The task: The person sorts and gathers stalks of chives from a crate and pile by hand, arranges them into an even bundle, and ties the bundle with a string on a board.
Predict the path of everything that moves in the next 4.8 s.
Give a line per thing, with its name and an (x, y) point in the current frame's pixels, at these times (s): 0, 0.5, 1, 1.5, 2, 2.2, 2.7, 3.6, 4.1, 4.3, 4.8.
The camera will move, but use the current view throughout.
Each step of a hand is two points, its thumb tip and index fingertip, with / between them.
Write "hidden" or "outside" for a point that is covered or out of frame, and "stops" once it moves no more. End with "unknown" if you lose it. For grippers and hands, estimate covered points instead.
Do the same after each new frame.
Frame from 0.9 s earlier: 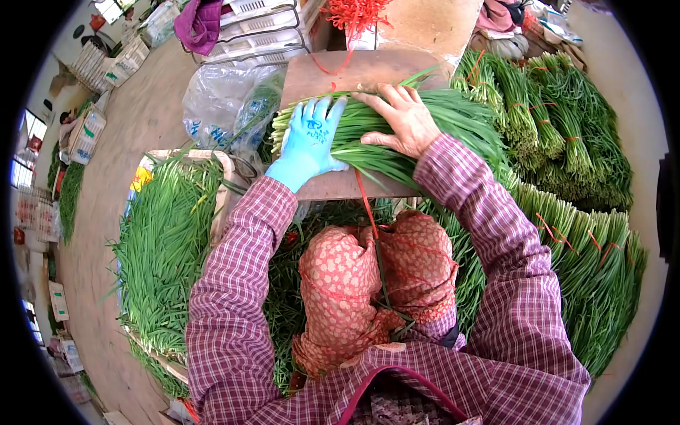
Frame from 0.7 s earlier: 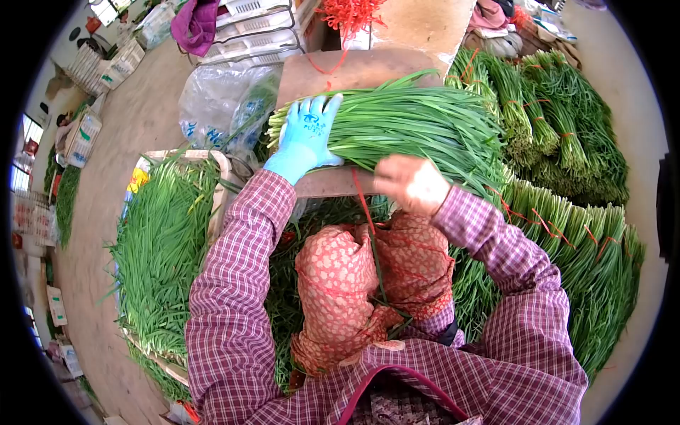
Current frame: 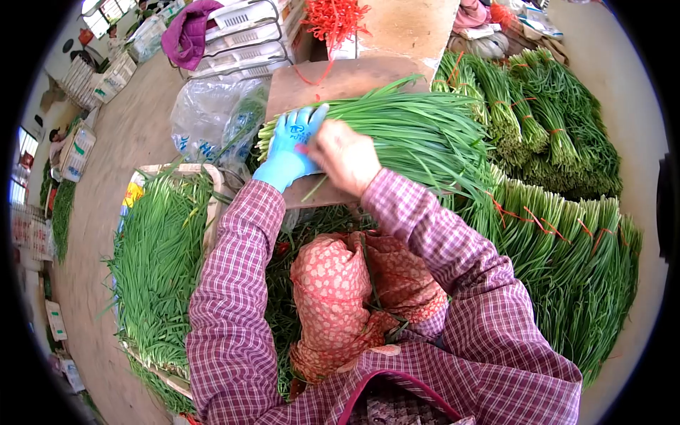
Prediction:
bundle of green chives: (382, 132) (373, 132) (369, 133) (367, 134) (370, 133) (368, 131) (373, 139) (389, 141) (381, 144) (379, 156) (383, 169)
red tying string: (302, 149) (330, 133) (329, 133) (327, 133) (330, 132) (328, 131) (326, 139) (327, 138) (324, 147) (333, 170) (338, 183)
left hand: (327, 158)/(322, 105) (310, 139)/(302, 104) (298, 161)/(299, 150) (216, 199)/(210, 201) (248, 125)/(248, 108) (306, 93)/(297, 88) (315, 124)/(308, 125) (331, 106)/(323, 106) (322, 119)/(318, 114) (325, 147)/(320, 143) (330, 164)/(321, 165)
right hand: (309, 155)/(321, 147) (321, 109)/(326, 104) (322, 109)/(328, 105) (323, 110)/(329, 105) (327, 113)/(333, 107) (326, 114)/(331, 107) (328, 128)/(331, 117) (329, 130)/(330, 120) (330, 136)/(335, 124) (338, 166)/(342, 157) (339, 182)/(344, 180)

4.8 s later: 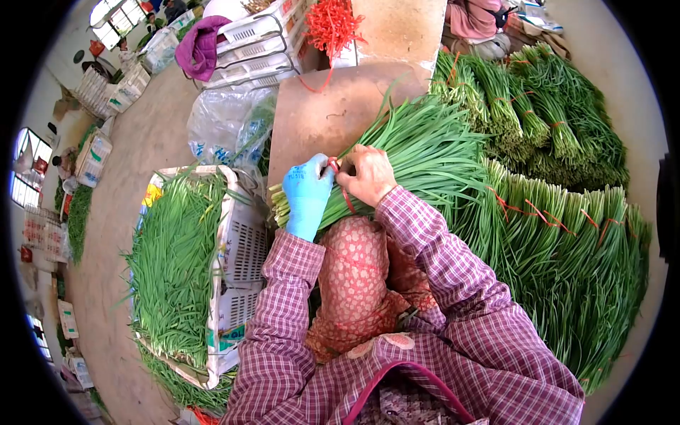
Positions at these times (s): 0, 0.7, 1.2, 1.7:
red tying string: (340, 178) (339, 173) (340, 179) (336, 162)
left hand: (333, 162)/(325, 163) (351, 194)/(335, 171) (354, 198)/(338, 172) (340, 197)/(314, 144)
right hand: (341, 177)/(346, 176) (342, 177)/(349, 176) (341, 176)/(342, 168) (331, 133)/(335, 133)

